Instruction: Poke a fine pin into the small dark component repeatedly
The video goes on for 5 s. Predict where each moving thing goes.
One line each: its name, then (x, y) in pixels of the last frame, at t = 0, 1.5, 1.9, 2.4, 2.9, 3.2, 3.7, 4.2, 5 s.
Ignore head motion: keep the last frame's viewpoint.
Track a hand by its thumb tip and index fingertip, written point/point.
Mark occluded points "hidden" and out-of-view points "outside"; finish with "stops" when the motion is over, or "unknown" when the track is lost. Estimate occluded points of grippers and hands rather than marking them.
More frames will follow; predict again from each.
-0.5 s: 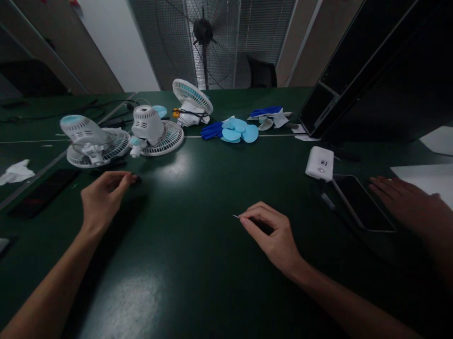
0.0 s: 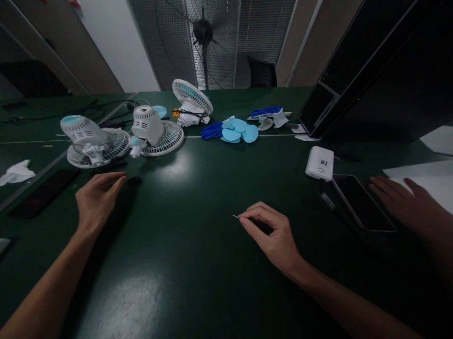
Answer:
fine metal pin: (236, 217) (235, 215) (233, 216) (226, 235) (226, 238) (226, 230) (226, 240) (225, 239) (246, 212)
small black plastic housing: (134, 181) (132, 179) (138, 178) (214, 236) (214, 236) (218, 234) (214, 238) (214, 239) (186, 231)
tiny green circuit board: hidden (131, 178) (136, 177) (215, 236) (215, 236) (217, 236) (216, 238) (215, 239) hidden
left hand: (126, 180)/(124, 173) (132, 183)/(128, 180) (138, 183)/(136, 178) (215, 241)/(219, 237) (218, 243)/(221, 237) (218, 242)/(221, 238) (217, 245)/(221, 238) (218, 246)/(222, 239) (176, 231)/(187, 225)
right hand: (243, 220)/(239, 221) (241, 217)/(237, 219) (240, 218)/(236, 219) (236, 237)/(232, 237) (237, 242)/(232, 242) (237, 233)/(231, 234) (235, 242)/(230, 242) (233, 241)/(228, 240) (253, 217)/(248, 214)

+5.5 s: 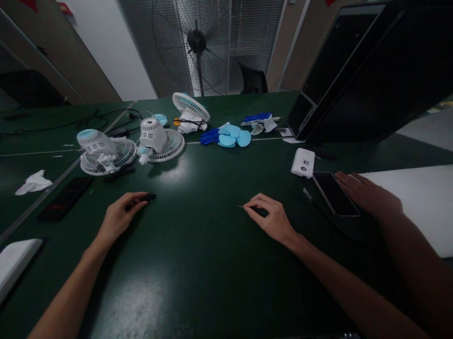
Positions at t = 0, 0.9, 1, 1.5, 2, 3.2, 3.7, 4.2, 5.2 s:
fine metal pin: (241, 206) (242, 206) (242, 206) (242, 205) (242, 205) (241, 205) (241, 206) (224, 229) (217, 239)
small black plastic housing: (149, 197) (150, 198) (150, 198) (150, 198) (150, 198) (153, 198) (154, 199) (217, 232) (215, 237)
tiny green circuit board: hidden (132, 198) (133, 199) (140, 198) (146, 196) (150, 196) (152, 197) hidden hidden
left hand: (147, 204)/(145, 195) (132, 198)/(130, 196) (134, 199)/(132, 196) (129, 202)/(128, 196) (147, 202)/(143, 196) (153, 201)/(150, 195) (155, 201)/(154, 198) (216, 241)/(221, 235) (216, 241)/(218, 236)
right hand: (247, 209)/(244, 208) (248, 208)/(245, 209) (248, 208)/(245, 208) (248, 208)/(245, 208) (248, 208)/(245, 208) (247, 208)/(244, 208) (247, 208)/(244, 208) (234, 231)/(228, 231) (225, 242)/(218, 241)

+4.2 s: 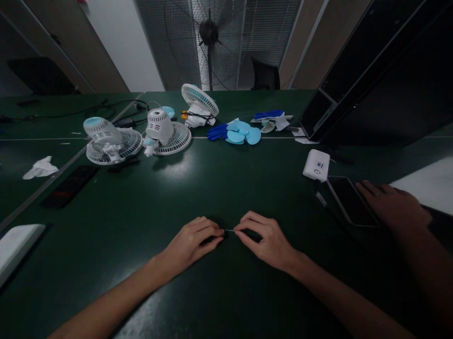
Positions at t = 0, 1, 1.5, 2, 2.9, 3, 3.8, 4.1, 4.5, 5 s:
fine metal pin: (229, 230) (221, 240) (232, 226) stops
small black plastic housing: (221, 233) (219, 238) (200, 230) (157, 192) stops
tiny green circuit board: hidden hidden hidden hidden hidden (143, 192) (150, 188) (157, 188) stops
left hand: (220, 242)/(226, 236) (220, 242)/(223, 237) (193, 233)/(201, 226) (156, 199)/(158, 186) (143, 195)/(141, 193) (143, 193)/(141, 191) (150, 192)/(149, 188) (157, 192)/(157, 189) stops
right hand: (239, 233)/(233, 232) (230, 244)/(222, 243) (241, 229)/(236, 230) stops

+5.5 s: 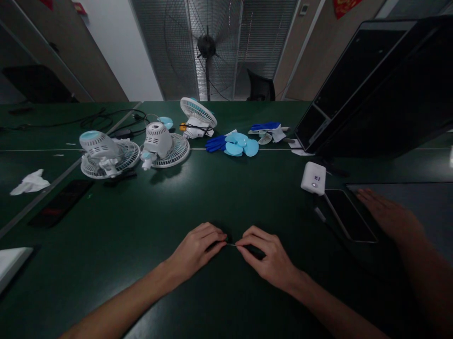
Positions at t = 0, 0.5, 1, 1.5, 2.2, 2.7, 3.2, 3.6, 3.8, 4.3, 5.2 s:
fine metal pin: (231, 245) (234, 241) (235, 237) (242, 230) stops
small black plastic housing: (225, 240) (223, 239) (226, 240) (203, 231) (144, 197) stops
tiny green circuit board: (188, 222) (224, 239) (232, 258) (203, 221) (137, 190) (129, 189) hidden hidden hidden hidden hidden
left hand: (223, 247)/(229, 242) (224, 245)/(229, 240) (224, 245)/(229, 239) (195, 239)/(204, 233) (135, 199)/(137, 190) (133, 196)/(128, 190) (128, 200)/(128, 198) (131, 194)/(129, 190) (135, 194)/(133, 189) (138, 195)/(136, 189) (148, 198)/(145, 194)
right hand: (242, 247)/(236, 248) (243, 243)/(238, 244) (244, 240)/(238, 240) (249, 232)/(244, 233) stops

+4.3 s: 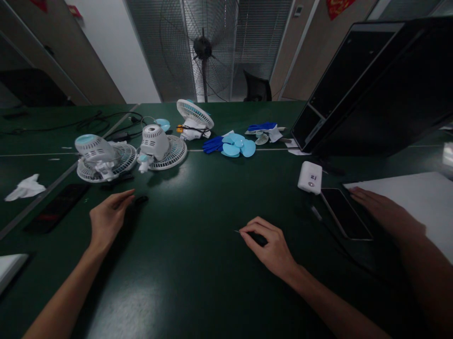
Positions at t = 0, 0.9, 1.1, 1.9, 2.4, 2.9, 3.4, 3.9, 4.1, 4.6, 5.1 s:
fine metal pin: (237, 231) (237, 230) (237, 231) (230, 241) (227, 242) (233, 235) (234, 234) (233, 234) (233, 234) (232, 239) (232, 241)
small black plastic housing: (141, 201) (144, 199) (144, 199) (219, 238) (219, 240) (219, 244) (153, 202) (146, 202) stops
left hand: (134, 198)/(133, 191) (145, 200)/(142, 197) (143, 201)/(143, 197) (219, 245)/(224, 239) (219, 246)/(223, 241) (216, 252)/(222, 246) (155, 207)/(158, 201) (134, 211)/(130, 208) (126, 213)/(124, 211) (129, 202)/(126, 200) (140, 202)/(142, 197)
right hand: (245, 234)/(239, 234) (245, 233)/(240, 234) (244, 233)/(240, 234) (239, 244)/(234, 243) (235, 245)/(228, 244) (242, 238)/(236, 238) (242, 237)/(236, 237) (241, 238)/(236, 237) (241, 239)/(235, 238) (240, 243)/(235, 243) (240, 244)/(235, 245)

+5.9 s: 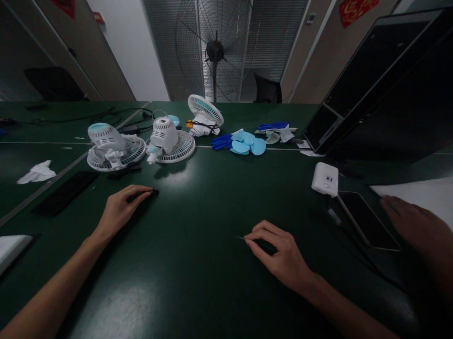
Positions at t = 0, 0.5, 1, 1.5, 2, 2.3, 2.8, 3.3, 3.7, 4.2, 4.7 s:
fine metal pin: (241, 237) (241, 237) (241, 238) (240, 239) (239, 243) (234, 243) (238, 239) stops
small black plastic housing: (154, 192) (154, 192) (155, 193) (204, 222) (228, 242) (227, 243) (228, 254) (155, 192) stops
left hand: (151, 195)/(152, 190) (152, 195)/(155, 189) (154, 200)/(157, 191) (198, 226)/(205, 221) (224, 248)/(233, 237) (224, 249)/(233, 238) (218, 259)/(235, 251) (154, 194)/(157, 184) (146, 201)/(144, 198) (154, 195)/(151, 190) (158, 194)/(156, 189)
right hand: (251, 241)/(245, 242) (250, 242)/(245, 242) (251, 242)/(245, 243) (250, 242)/(244, 243) (249, 247)/(244, 246) (243, 248)/(237, 247) (249, 241)/(242, 241) stops

